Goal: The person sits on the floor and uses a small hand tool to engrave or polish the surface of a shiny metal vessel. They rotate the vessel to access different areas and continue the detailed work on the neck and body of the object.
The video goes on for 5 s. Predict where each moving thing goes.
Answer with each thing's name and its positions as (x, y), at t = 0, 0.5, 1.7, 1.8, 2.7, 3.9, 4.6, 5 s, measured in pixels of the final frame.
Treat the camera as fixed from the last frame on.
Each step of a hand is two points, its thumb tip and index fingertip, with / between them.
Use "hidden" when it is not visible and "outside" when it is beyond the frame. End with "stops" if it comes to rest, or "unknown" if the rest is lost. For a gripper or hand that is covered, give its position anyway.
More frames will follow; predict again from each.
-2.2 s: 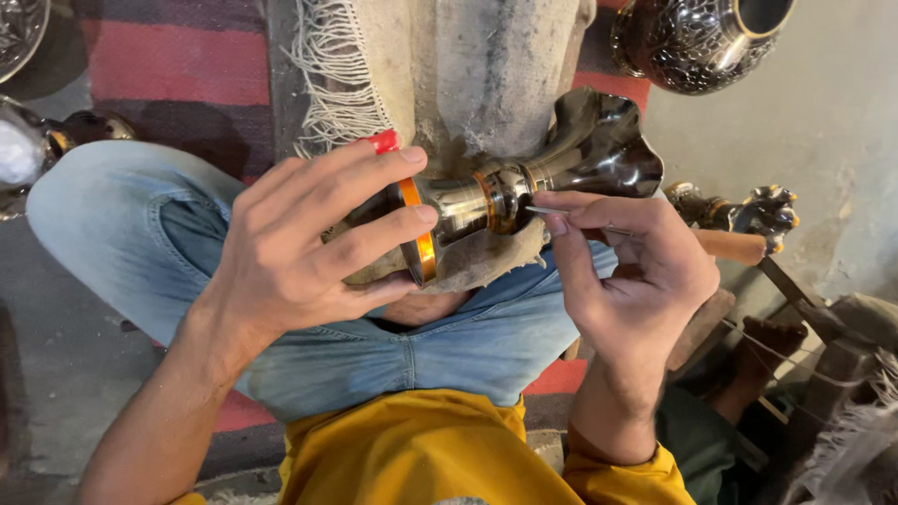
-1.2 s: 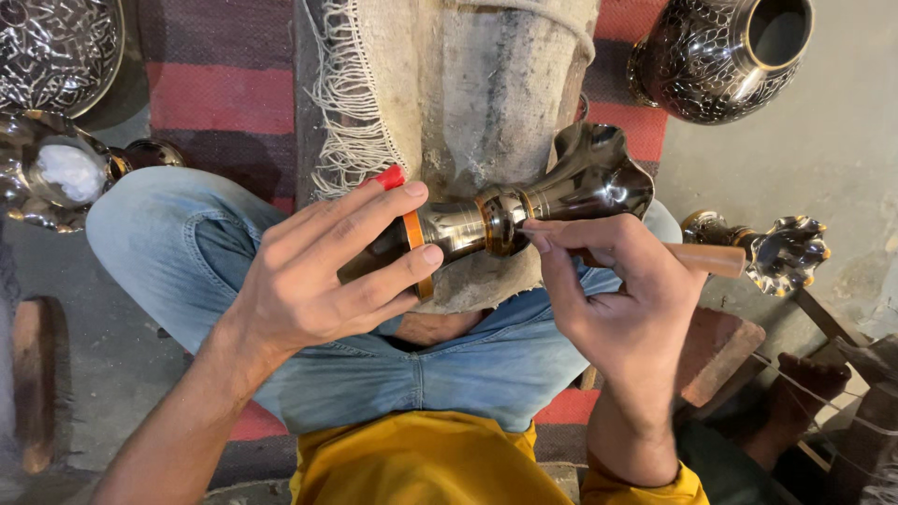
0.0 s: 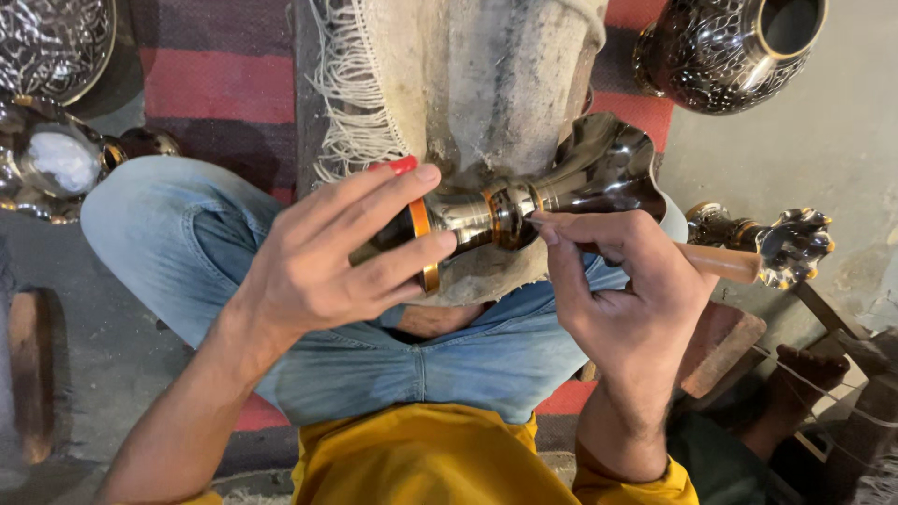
left hand: (427, 282)/(448, 233) (437, 285)/(440, 211) (437, 285)/(447, 230) (432, 262)/(453, 226) (444, 290)/(437, 184) (451, 288)/(443, 204) (444, 279)/(447, 193) (450, 285)/(442, 178)
right hand: (558, 227)/(567, 224) (555, 228)/(569, 222) (554, 224)/(570, 220) (555, 224)/(566, 221) (551, 226)/(564, 225) (552, 217)/(569, 219) (551, 207)/(566, 218) (559, 215)/(572, 219)

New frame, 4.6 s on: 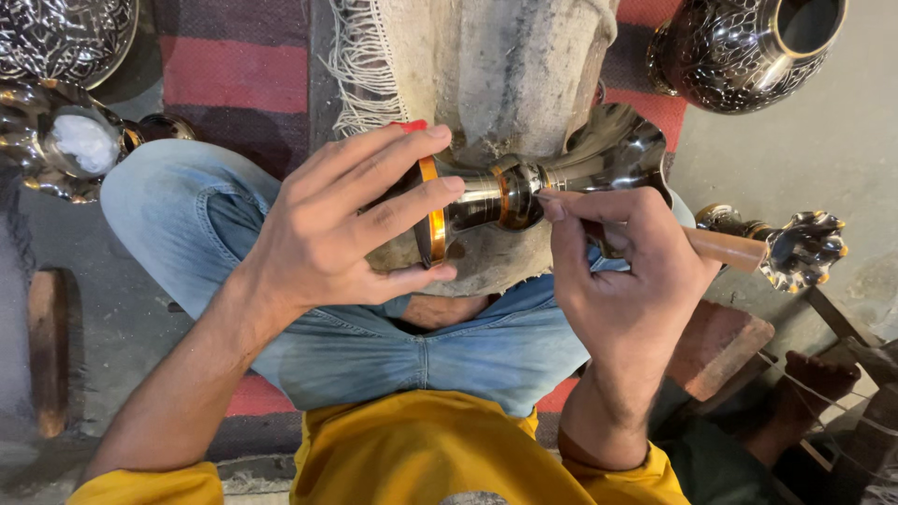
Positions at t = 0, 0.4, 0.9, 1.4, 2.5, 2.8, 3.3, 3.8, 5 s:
dark metal vase with fluted rim and gold base: (518, 192) (518, 190) (517, 190) (518, 189) (516, 191) (516, 191) (515, 189) (514, 190) (638, 164)
wooden-handled engraving tool: (652, 231) (655, 228) (654, 230) (651, 233) (640, 236) (638, 238) (637, 236) (613, 250) (644, 279)
left hand: (450, 269)/(454, 182) (455, 276)/(449, 167) (442, 255)/(450, 172) (451, 265)/(446, 149) (450, 268)/(442, 160) (442, 259)/(448, 181) (449, 261)/(442, 144) (443, 268)/(435, 146) (436, 318)/(410, 315)
right hand: (558, 200)/(572, 211) (566, 208)/(579, 213) (563, 214)/(576, 210) (562, 213)/(577, 214) (556, 212)/(569, 216) (555, 214)/(565, 214) (552, 212)/(564, 215) (534, 247)/(543, 241) (564, 246)/(620, 201)

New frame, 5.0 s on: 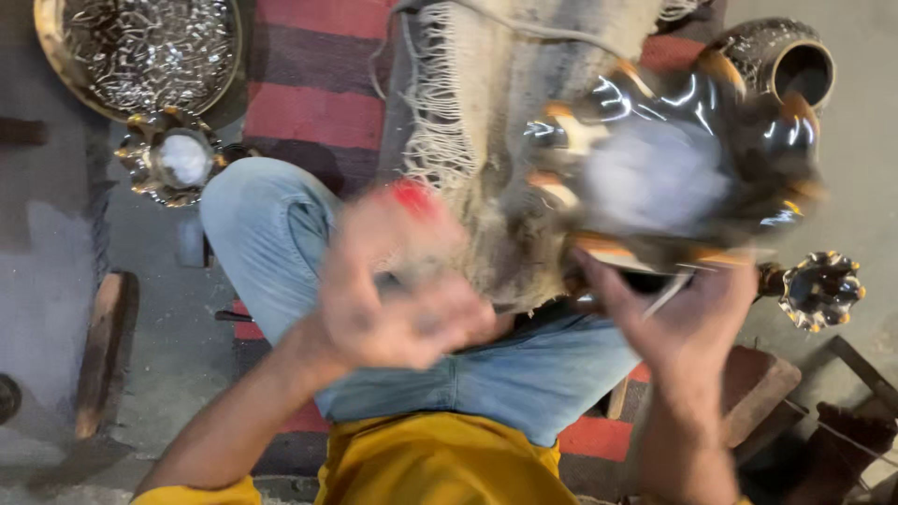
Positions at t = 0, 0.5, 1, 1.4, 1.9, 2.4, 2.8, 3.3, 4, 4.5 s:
dark metal vase with fluted rim and gold base: (659, 189) (478, 156) (499, 177) (508, 186) (499, 183) (499, 183) (501, 185) (494, 180) (502, 182) (484, 174)
wooden-handled engraving tool: (668, 292) (531, 120) (635, 173) (551, 207) (552, 210) (551, 214) stops
left hand: (475, 319)/(461, 301) (429, 274)/(385, 150) (418, 271)/(409, 190) (418, 268)/(409, 216) (431, 265)/(406, 215) (420, 260)/(407, 239) (425, 261)/(413, 240) (416, 254)/(394, 174) (423, 272)/(406, 212) (421, 282)/(382, 178)
right hand: (592, 262)/(644, 221) (515, 167)/(514, 158) (533, 182)/(571, 155) (477, 213)/(482, 198) (483, 216)/(492, 206) (482, 215)/(492, 205) (481, 207)/(486, 201) (479, 213)/(480, 198) (477, 218)/(478, 203) (476, 214)/(480, 206)

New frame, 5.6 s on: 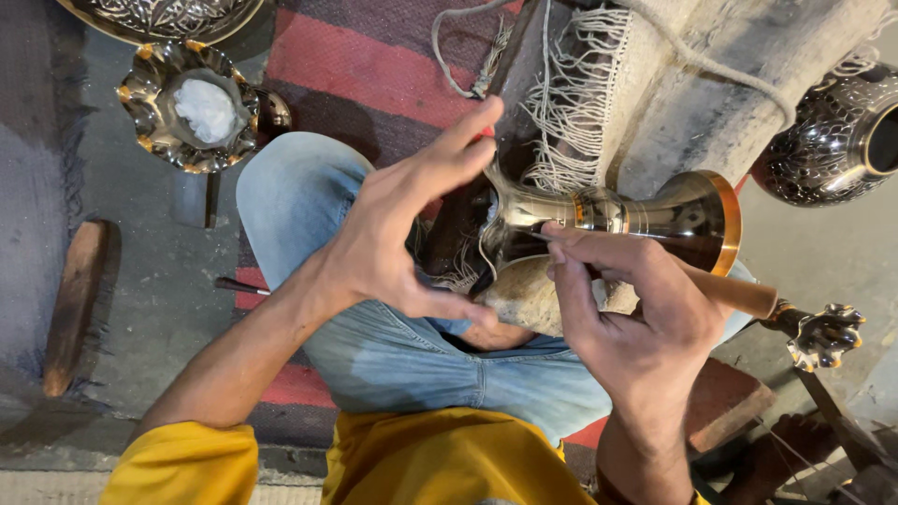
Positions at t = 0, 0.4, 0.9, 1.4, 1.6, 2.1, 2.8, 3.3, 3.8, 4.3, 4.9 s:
left hand: (488, 309)/(485, 148) (479, 290)/(501, 190) (486, 302)/(498, 174) (491, 305)/(483, 134) (490, 306)/(489, 139) (491, 313)/(501, 198) (462, 290)/(503, 216) (483, 300)/(511, 154) (493, 300)/(507, 123) (464, 286)/(514, 226) (489, 305)/(523, 159)

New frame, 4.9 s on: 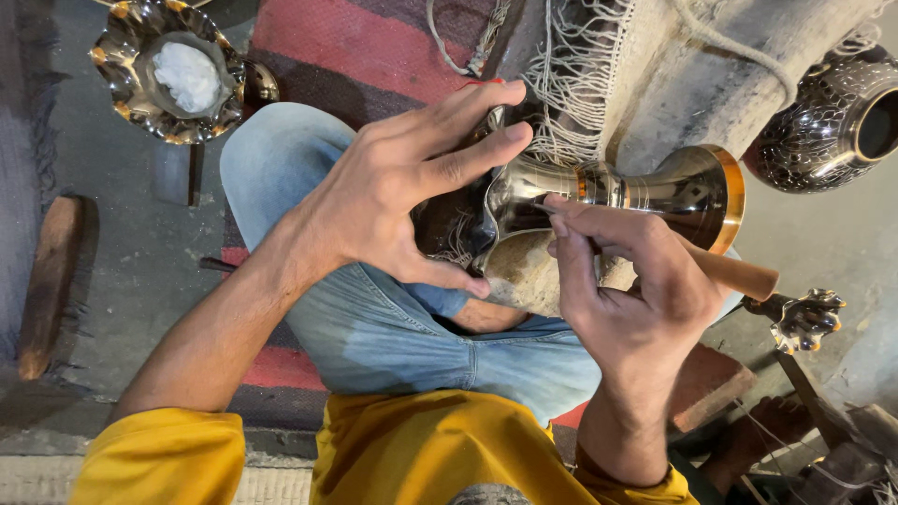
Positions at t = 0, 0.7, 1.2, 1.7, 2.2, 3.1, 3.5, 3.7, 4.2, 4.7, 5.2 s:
wooden-handled engraving tool: (657, 245) (653, 246) (650, 241) (647, 247) (644, 251) (644, 246) (642, 240) (644, 241) (642, 241) (640, 237) (637, 236)
left hand: (483, 285)/(523, 132) (459, 254)/(514, 207) (467, 272)/(517, 148) (482, 282)/(502, 89) (489, 278)/(490, 74) (473, 282)/(503, 169) (455, 249)/(496, 158) (458, 257)/(505, 133) (451, 262)/(502, 101) (464, 267)/(497, 75) (482, 291)/(512, 192)
right hand: (569, 215)/(578, 207) (565, 214)/(575, 216) (566, 214)/(575, 208) (559, 223)/(566, 220) (558, 223)/(568, 223) (557, 223)/(571, 221) (554, 207)/(567, 210) stops

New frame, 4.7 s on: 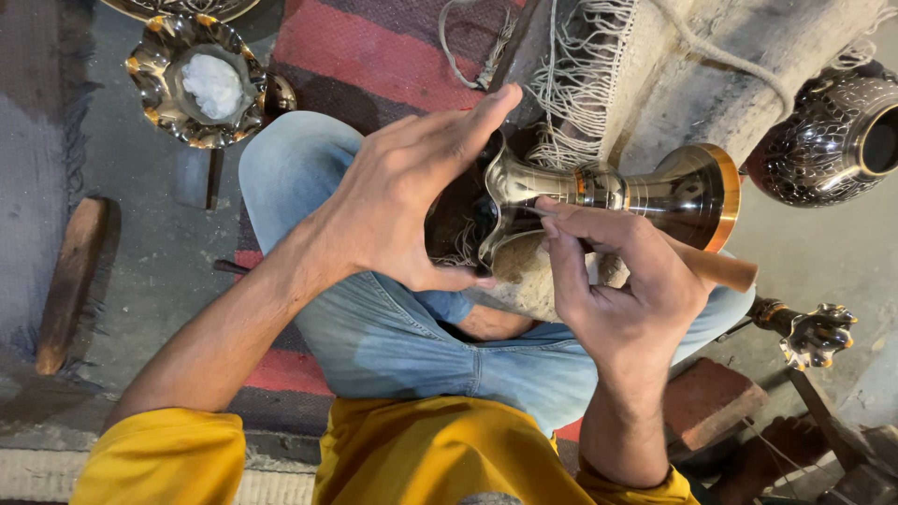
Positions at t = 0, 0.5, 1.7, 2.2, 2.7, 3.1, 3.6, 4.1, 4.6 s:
left hand: (470, 272)/(504, 85) (487, 295)/(516, 194) (485, 277)/(505, 110) (482, 285)/(500, 88) (475, 259)/(521, 203) (471, 267)/(511, 168) (489, 277)/(510, 112) (491, 280)/(486, 78) (469, 261)/(522, 210)

